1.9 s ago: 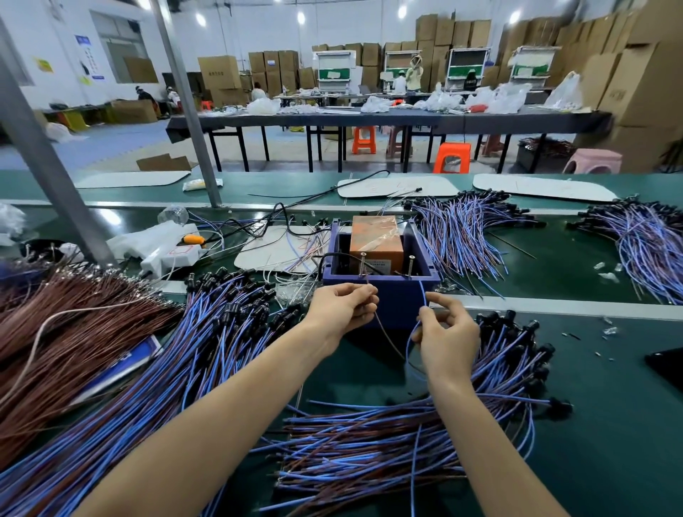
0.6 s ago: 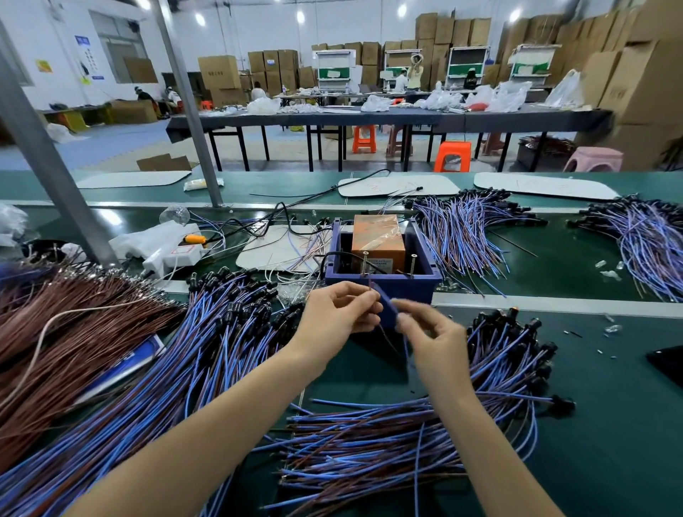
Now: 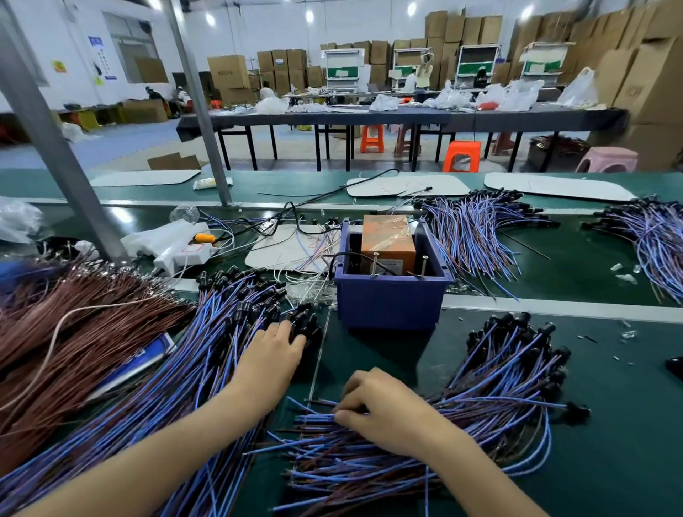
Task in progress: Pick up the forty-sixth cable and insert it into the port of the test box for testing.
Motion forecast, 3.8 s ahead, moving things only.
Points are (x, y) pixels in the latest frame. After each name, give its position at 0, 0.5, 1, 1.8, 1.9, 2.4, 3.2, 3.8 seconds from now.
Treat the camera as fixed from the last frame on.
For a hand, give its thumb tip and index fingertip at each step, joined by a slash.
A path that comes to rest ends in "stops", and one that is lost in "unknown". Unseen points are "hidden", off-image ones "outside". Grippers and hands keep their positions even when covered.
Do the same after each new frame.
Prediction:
blue and brown cable with black socket: hidden hidden (290, 394) (425, 358) (429, 375) (427, 385) (432, 386) (432, 388)
left hand: (291, 352)/(300, 330) (328, 330)/(326, 324) (347, 337)/(350, 324) (336, 374)/(340, 374) (333, 368)/(336, 370) (372, 322)/(370, 317) (380, 283)/(387, 285) (377, 287)/(383, 290)
right hand: (331, 408)/(331, 412) (367, 360)/(359, 360) (381, 347)/(377, 349) (534, 306)/(531, 308) (522, 316)/(526, 321) (376, 328)/(375, 331) (434, 315)/(428, 319) (442, 315)/(434, 320)

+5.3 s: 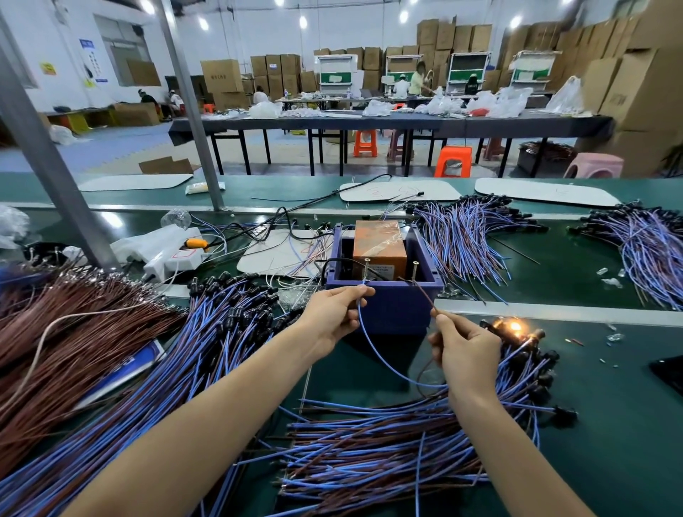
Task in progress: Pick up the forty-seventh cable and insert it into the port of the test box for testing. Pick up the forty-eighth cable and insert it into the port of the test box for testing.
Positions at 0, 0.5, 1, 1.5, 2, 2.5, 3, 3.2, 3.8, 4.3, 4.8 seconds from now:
blue and brown cable with black socket: (425, 385) (430, 400) hidden hidden hidden hidden hidden hidden hidden hidden hidden
blue and brown cable with black socket: hidden hidden hidden (287, 401) (414, 351) (436, 354) (421, 352) (423, 350) (420, 354) (419, 352) (423, 411)
left hand: (365, 289)/(374, 293) (309, 270)/(313, 265) (294, 355)/(313, 327) (355, 349)/(369, 321) (334, 369)/(342, 367) (366, 339)/(370, 334) (374, 294)/(382, 299) (376, 289)/(385, 294) (379, 293)/(388, 297) (377, 292)/(388, 295) (299, 356)/(299, 341)
right hand: (440, 316)/(429, 313) (360, 377)/(352, 374) (333, 412)/(316, 389) (358, 335)/(346, 336) (510, 308)/(503, 303) (375, 335)/(368, 306) (429, 311)/(426, 302) (424, 312)/(419, 304) (413, 314)/(408, 305) (407, 316)/(402, 305) (335, 392)/(327, 398)

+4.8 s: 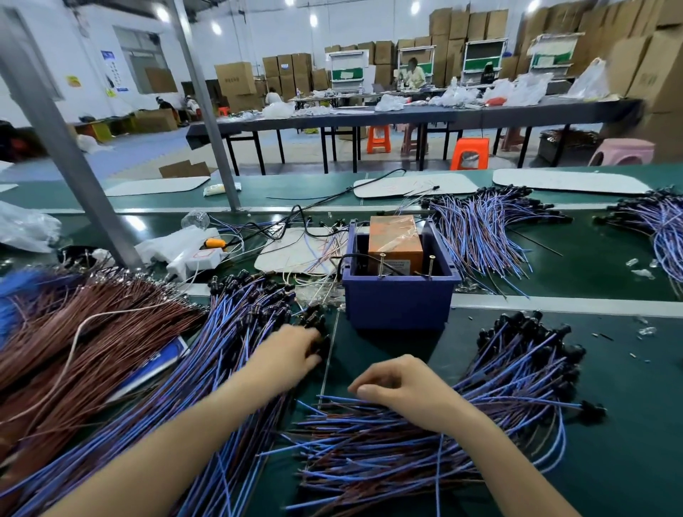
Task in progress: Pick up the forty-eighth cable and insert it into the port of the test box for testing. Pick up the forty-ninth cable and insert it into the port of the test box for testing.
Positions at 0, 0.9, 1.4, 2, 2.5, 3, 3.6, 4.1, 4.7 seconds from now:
blue and brown cable with black socket: hidden (441, 355) (442, 373) (442, 363) (432, 367) (449, 368) (451, 365) (431, 386) hidden
left hand: (317, 351)/(317, 337) (347, 367)/(352, 366) (380, 340)/(382, 332) (387, 296)/(391, 294) (393, 296)/(396, 298) (380, 292)/(386, 295) (372, 294)/(377, 296) (366, 306)/(372, 309) (302, 328)/(301, 315)
right hand: (353, 386)/(345, 392) (531, 305)/(552, 286) (389, 339)/(371, 309) (414, 312)/(411, 307) (445, 312)/(436, 303) (464, 310)/(454, 301) (467, 309)/(456, 299) (407, 363)/(391, 354) (372, 399)/(359, 405)

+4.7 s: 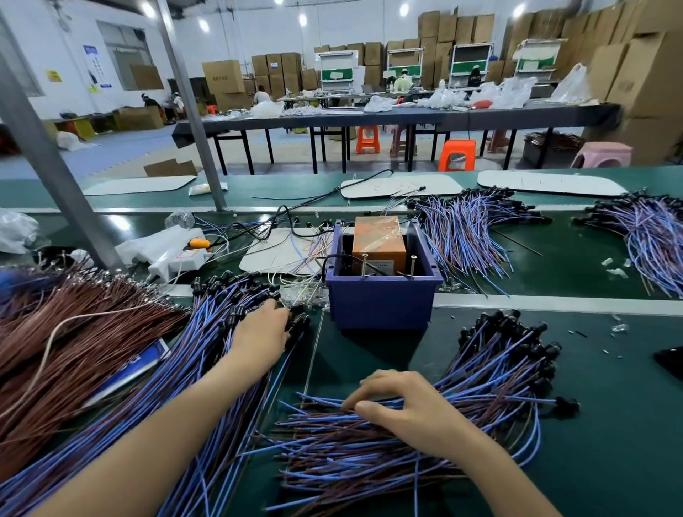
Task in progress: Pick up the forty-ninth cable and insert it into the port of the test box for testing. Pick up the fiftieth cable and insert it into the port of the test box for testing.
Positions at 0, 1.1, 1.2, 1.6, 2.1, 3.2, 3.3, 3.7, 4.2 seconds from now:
blue and brown cable with black socket: hidden (421, 364) (427, 368) (428, 384) (417, 390) (418, 383) stops
left hand: (286, 329)/(285, 316) (325, 347)/(329, 353) (332, 337)/(334, 339) (365, 335)/(372, 331) (370, 307)/(368, 307) (370, 289)/(371, 290) (370, 288)/(371, 289) (372, 288)/(372, 289) (378, 292)/(378, 292)
right hand: (353, 399)/(340, 406) (511, 314)/(517, 299) (504, 317)/(503, 305) (359, 347)/(364, 351) (407, 318)/(393, 327) (421, 308)/(406, 316) (422, 308)/(407, 316) (410, 311)/(400, 306) (411, 307)/(400, 303)

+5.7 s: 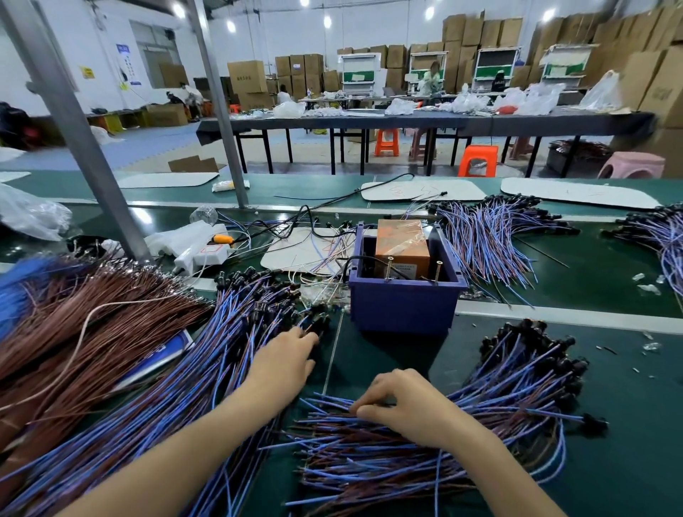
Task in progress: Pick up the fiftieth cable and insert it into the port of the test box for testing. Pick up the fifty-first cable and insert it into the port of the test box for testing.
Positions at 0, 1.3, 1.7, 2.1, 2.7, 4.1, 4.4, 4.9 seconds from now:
blue and brown cable with black socket: hidden (436, 372) (436, 388) (436, 393) (437, 386) (434, 389) (427, 391) hidden
left hand: (312, 354)/(317, 332) (337, 362)/(339, 361) (380, 328)/(384, 324) (422, 300)/(416, 296) (394, 289)/(396, 290) (386, 298)/(388, 298) (377, 285)/(378, 280) (311, 327)/(315, 318)
right hand: (351, 406)/(343, 403) (532, 305)/(519, 327) (506, 327)/(527, 350) (417, 315)/(412, 324) (436, 311)/(429, 321) (429, 311)/(421, 317) (387, 339)/(379, 348) (361, 379)/(355, 382)

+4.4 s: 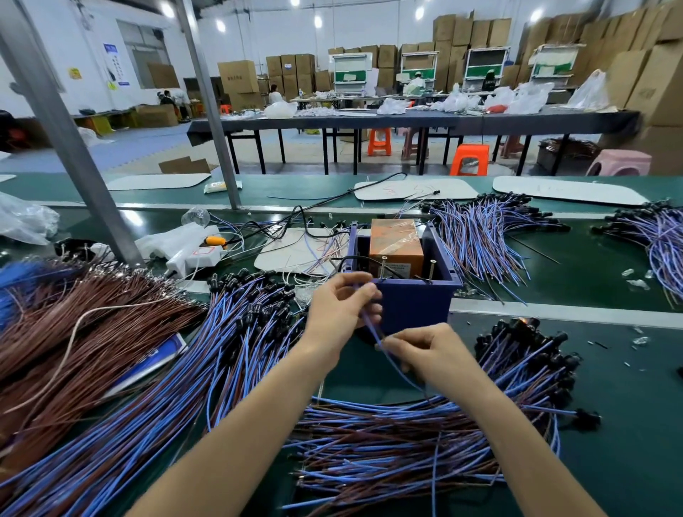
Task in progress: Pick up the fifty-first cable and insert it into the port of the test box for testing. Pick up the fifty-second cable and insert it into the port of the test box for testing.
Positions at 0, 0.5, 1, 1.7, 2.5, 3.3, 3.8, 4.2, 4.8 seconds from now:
blue and brown cable with black socket: hidden hidden (313, 381) (430, 381) (426, 372) (430, 362) (426, 361) (414, 363) (396, 368)
left hand: (371, 285)/(372, 280) (305, 328)/(310, 319) (369, 332)/(373, 332) (340, 348)/(341, 348) (390, 293)/(393, 291) (386, 291)/(391, 292) (382, 289)/(386, 290) (358, 304)/(366, 317) (304, 338)/(309, 316)
right hand: (382, 339)/(374, 348) (356, 380)/(350, 382) (383, 343)/(371, 358) (524, 316)/(550, 285) (421, 298)/(416, 307) (448, 290)/(440, 295) (448, 292)/(440, 296) (392, 358)/(376, 370) (381, 367)/(377, 343)

